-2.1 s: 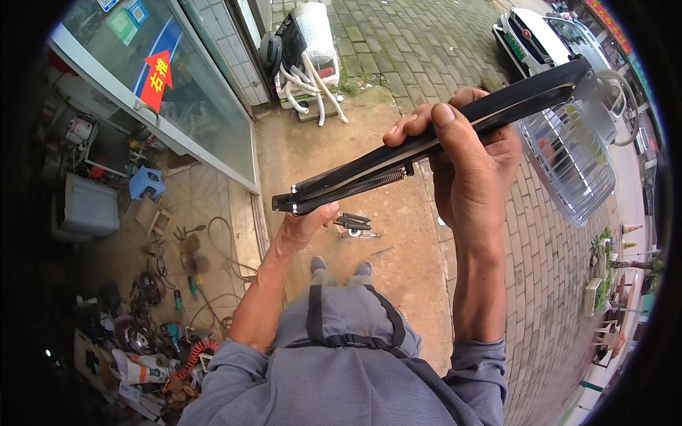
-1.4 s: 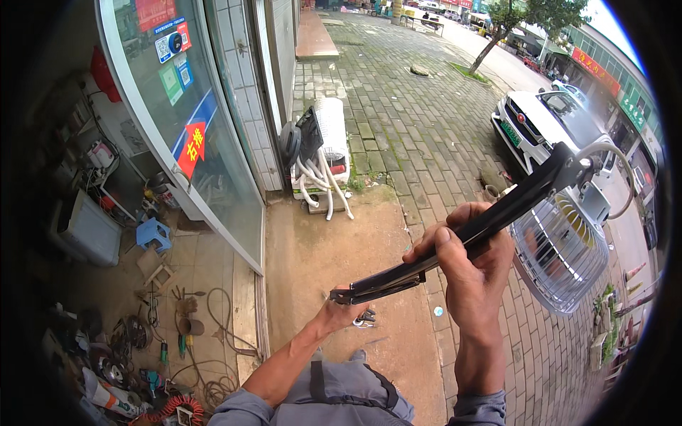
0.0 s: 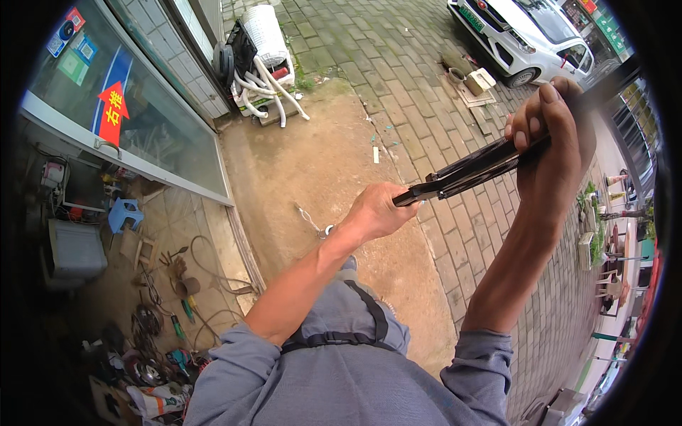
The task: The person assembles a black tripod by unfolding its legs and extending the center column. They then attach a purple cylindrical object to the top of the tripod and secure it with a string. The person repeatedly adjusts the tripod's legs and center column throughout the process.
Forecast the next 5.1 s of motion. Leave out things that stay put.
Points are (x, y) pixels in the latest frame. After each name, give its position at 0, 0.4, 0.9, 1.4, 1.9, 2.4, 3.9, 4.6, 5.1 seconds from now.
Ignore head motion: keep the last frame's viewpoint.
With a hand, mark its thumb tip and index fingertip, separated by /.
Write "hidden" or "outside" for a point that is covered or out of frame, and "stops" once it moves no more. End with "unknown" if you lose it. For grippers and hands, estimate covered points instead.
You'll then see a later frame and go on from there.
black swing-arm lamp with clear shade: (433, 187) (457, 191) (446, 180) (443, 181) (434, 186) (435, 187) (454, 193) (448, 197) (429, 201)
left hand: (414, 204)/(401, 212) (433, 208)/(423, 212) (425, 198)/(410, 201) (421, 200)/(407, 202) (415, 202)/(399, 203) (417, 196)/(401, 205) (437, 205)/(427, 207) (428, 209)/(416, 212) (423, 209)/(411, 214)
right hand: (552, 89)/(543, 78) (566, 115)/(562, 112) (527, 108)/(533, 110) (553, 129)/(529, 117) (548, 126)/(524, 120) (560, 137)/(538, 134) (559, 164)/(539, 162) (552, 169)/(526, 163) (589, 187)/(609, 189)

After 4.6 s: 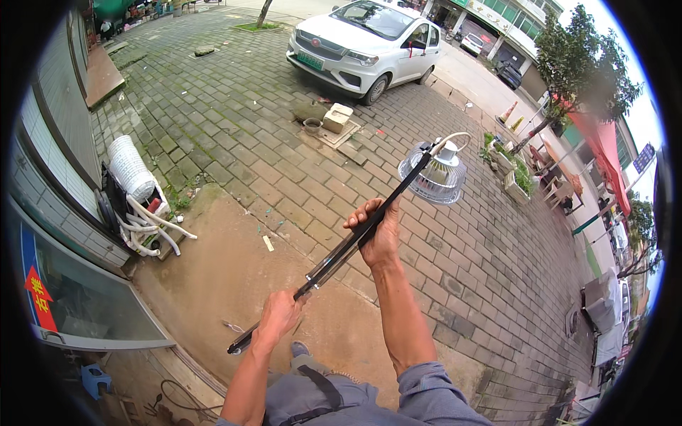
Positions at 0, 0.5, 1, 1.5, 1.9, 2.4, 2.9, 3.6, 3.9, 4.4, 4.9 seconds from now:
black swing-arm lamp with clear shade: (312, 282) (308, 285) (309, 291) (308, 293) (304, 296) (311, 291) (324, 285) (332, 287) (336, 279) (321, 261) (310, 251)
left hand: (307, 295)/(301, 300) (304, 296)/(298, 304) (301, 300)/(296, 308) (298, 304)/(292, 311) (296, 306)/(291, 312) (302, 305)/(298, 310) (313, 302)/(309, 300) (241, 361)/(225, 340) (250, 356)/(237, 339) (240, 353)/(240, 341) (238, 354)/(238, 345)
right hand: (401, 196)/(371, 208) (455, 185)/(482, 169) (459, 193)/(437, 142) (457, 201)/(440, 167) (441, 192)/(438, 153) (449, 175)/(439, 159) (458, 175)/(447, 156) (323, 297)/(327, 279) (317, 279)/(321, 274) (302, 260)/(303, 260) (288, 255)/(291, 257)

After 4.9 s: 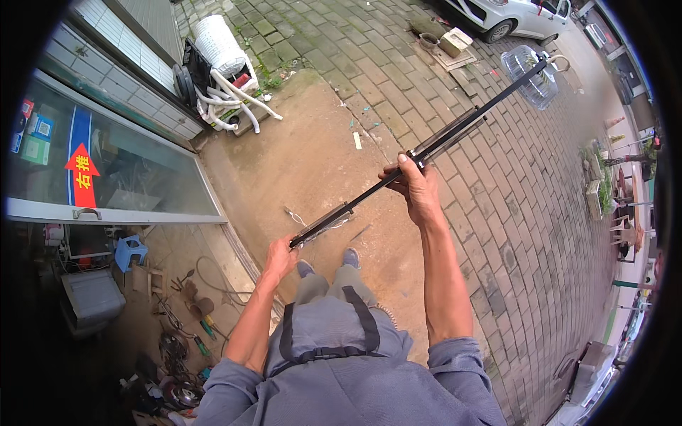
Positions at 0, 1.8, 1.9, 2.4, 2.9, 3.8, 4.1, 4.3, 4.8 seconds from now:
black swing-arm lamp with clear shade: (418, 160) (405, 172) (405, 170) (407, 169) (409, 171) stops
left hand: (295, 250)/(298, 239) (291, 248)/(292, 243) (294, 248)/(293, 241) (321, 239)/(304, 210) (317, 235)/(312, 223) (319, 232)/(315, 227) stops
right hand: (401, 155)/(399, 158) (449, 139)/(443, 138) (449, 139)/(444, 138) (481, 121)/(471, 119) (484, 110)/(475, 117) (484, 111)/(467, 122) (474, 115)/(464, 119) (466, 122)/(458, 122) (441, 131)/(434, 134)

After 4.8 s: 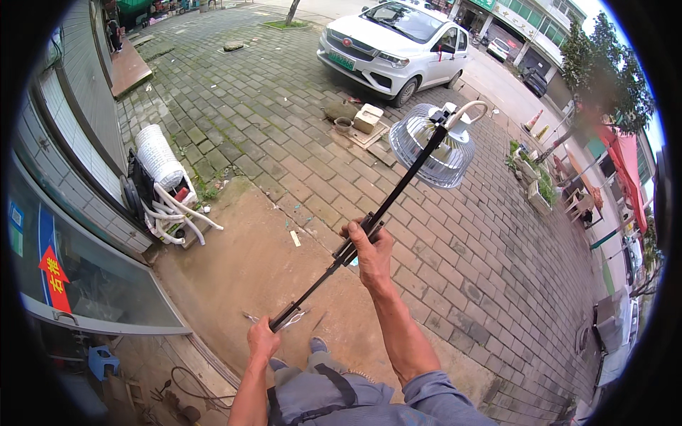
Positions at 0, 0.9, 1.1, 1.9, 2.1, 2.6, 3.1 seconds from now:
left hand: (278, 328)/(272, 325) (283, 328)/(277, 326) (282, 330)/(275, 328) (276, 336)/(263, 322) (263, 357)/(246, 343) (267, 398)/(258, 394) (270, 384)/(259, 380)
right hand: (350, 224)/(348, 226) (377, 199)/(370, 216) (383, 205)/(375, 222) (350, 240)/(337, 248) (353, 257)/(334, 257) (322, 289)/(316, 273) (319, 284)/(314, 270)

